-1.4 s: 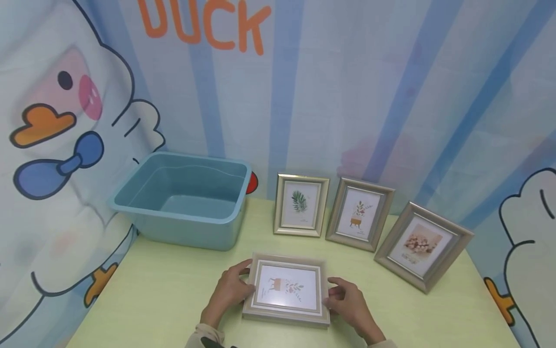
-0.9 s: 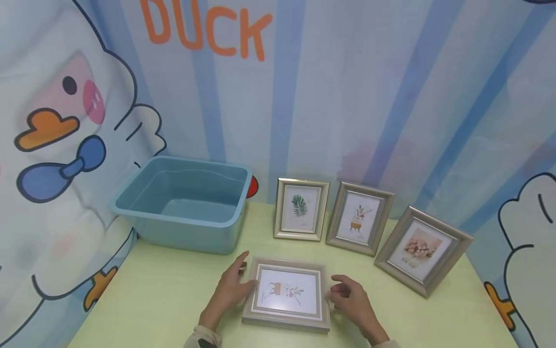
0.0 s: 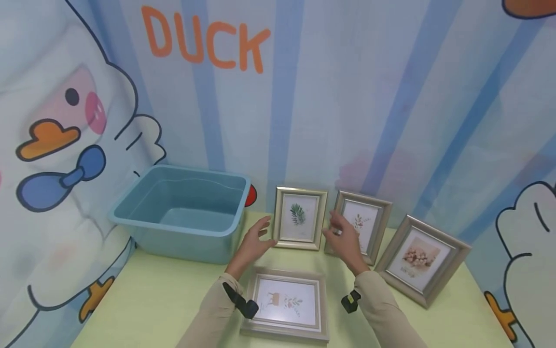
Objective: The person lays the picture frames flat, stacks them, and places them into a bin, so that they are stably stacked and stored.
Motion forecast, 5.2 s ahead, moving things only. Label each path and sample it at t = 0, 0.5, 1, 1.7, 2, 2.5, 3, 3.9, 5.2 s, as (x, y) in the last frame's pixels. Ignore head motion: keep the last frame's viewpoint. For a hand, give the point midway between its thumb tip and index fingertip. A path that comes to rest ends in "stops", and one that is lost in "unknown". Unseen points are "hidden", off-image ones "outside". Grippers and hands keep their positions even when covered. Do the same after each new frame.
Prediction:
gold picture frame with green leaf print: (299, 217) (298, 218) (299, 218) (296, 222) (297, 222) (302, 225) (307, 221) (314, 220) (313, 242)
left hand: (274, 224) (278, 217) (278, 219) (275, 220) (275, 219) (278, 222) (277, 223) (273, 232) (269, 245)
right hand: (322, 217) (317, 202) (315, 200) (316, 205) (316, 206) (323, 207) (332, 209) (344, 219) (348, 247)

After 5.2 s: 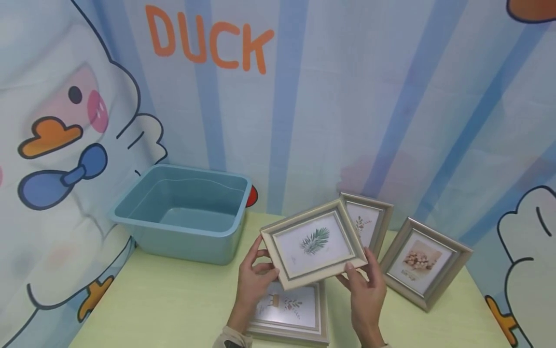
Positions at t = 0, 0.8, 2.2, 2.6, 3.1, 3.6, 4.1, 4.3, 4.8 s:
gold picture frame with green leaf print: (314, 244) (309, 263) (310, 268) (306, 274) (306, 280) (311, 285) (314, 288) (314, 288) (314, 283)
left hand: (269, 246) (264, 248) (273, 246) (275, 243) (275, 251) (279, 260) (278, 265) (275, 264) (266, 270)
right hand: (349, 249) (343, 252) (340, 254) (338, 263) (338, 273) (344, 274) stops

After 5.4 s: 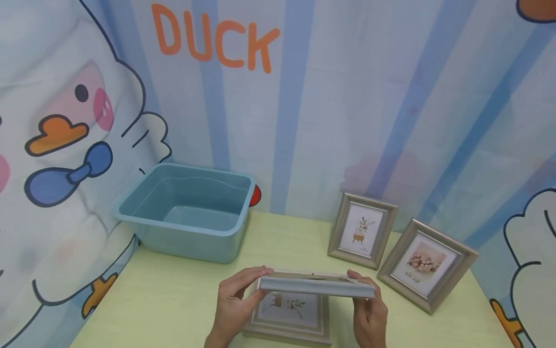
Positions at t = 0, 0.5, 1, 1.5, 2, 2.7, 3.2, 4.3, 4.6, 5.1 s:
gold picture frame with green leaf print: (315, 283) (307, 279) (301, 285) (299, 286) (298, 288) (299, 293) (300, 291) (302, 301) (297, 296) (294, 293)
left hand: (269, 272) (266, 260) (264, 254) (261, 252) (260, 252) (262, 252) (260, 255) (261, 275) (260, 270) (257, 269)
right hand: (348, 273) (343, 268) (340, 265) (339, 267) (337, 275) (338, 280) (339, 280) (338, 290) (334, 286) (328, 287)

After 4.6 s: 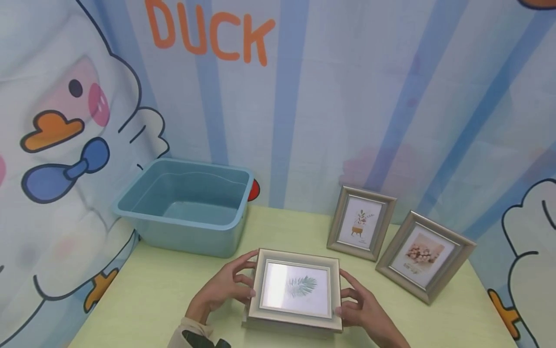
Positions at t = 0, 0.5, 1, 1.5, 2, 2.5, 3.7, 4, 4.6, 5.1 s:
left hand: (259, 264) (257, 263) (256, 267) (254, 269) (254, 270) (253, 270) (322, 212) (331, 213) (334, 214) (330, 217)
right hand: (333, 279) (327, 280) (326, 283) (324, 285) (324, 286) (324, 285) (374, 203) stops

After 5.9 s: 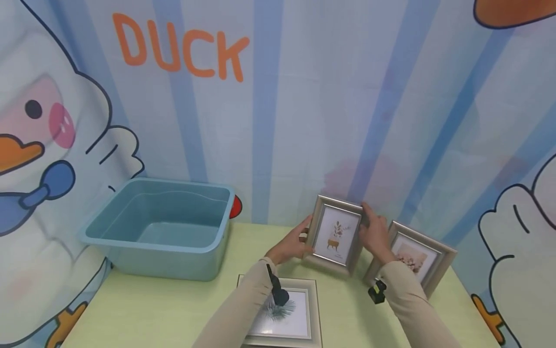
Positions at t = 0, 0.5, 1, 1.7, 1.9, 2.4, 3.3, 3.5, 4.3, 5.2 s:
bronze picture frame with orange planter print: (336, 235) (330, 227) (325, 235) (321, 242) (321, 235) (321, 230) (311, 246) (311, 254) (309, 273) (304, 285)
left hand: (309, 227) (302, 217) (296, 223) (287, 236) (278, 234) (271, 238) (266, 251) (264, 253) (264, 260) (273, 254)
right hand: (356, 212) (355, 204) (353, 211) (351, 219) (353, 218) (357, 222) (348, 241) (346, 246) (341, 244) (337, 266)

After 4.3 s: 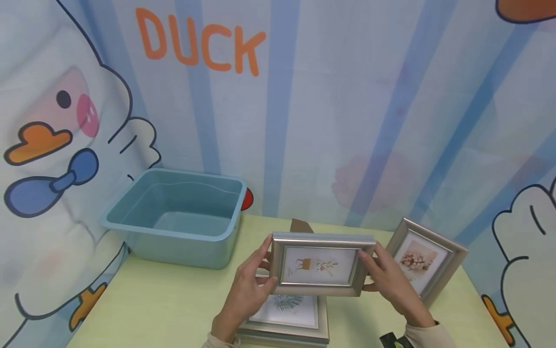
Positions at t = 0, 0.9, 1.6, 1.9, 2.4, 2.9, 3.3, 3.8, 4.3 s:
bronze picture frame with orange planter print: (319, 265) (313, 276) (315, 282) (317, 286) (320, 288) (321, 286) (323, 278) (317, 273) (305, 276)
left hand: (274, 251) (283, 246) (276, 251) (277, 258) (281, 263) (277, 260) (274, 266) (273, 253) (267, 245)
right hand: (350, 238) (345, 260) (345, 271) (346, 271) (354, 275) (356, 276) (358, 274) (353, 265) (349, 260)

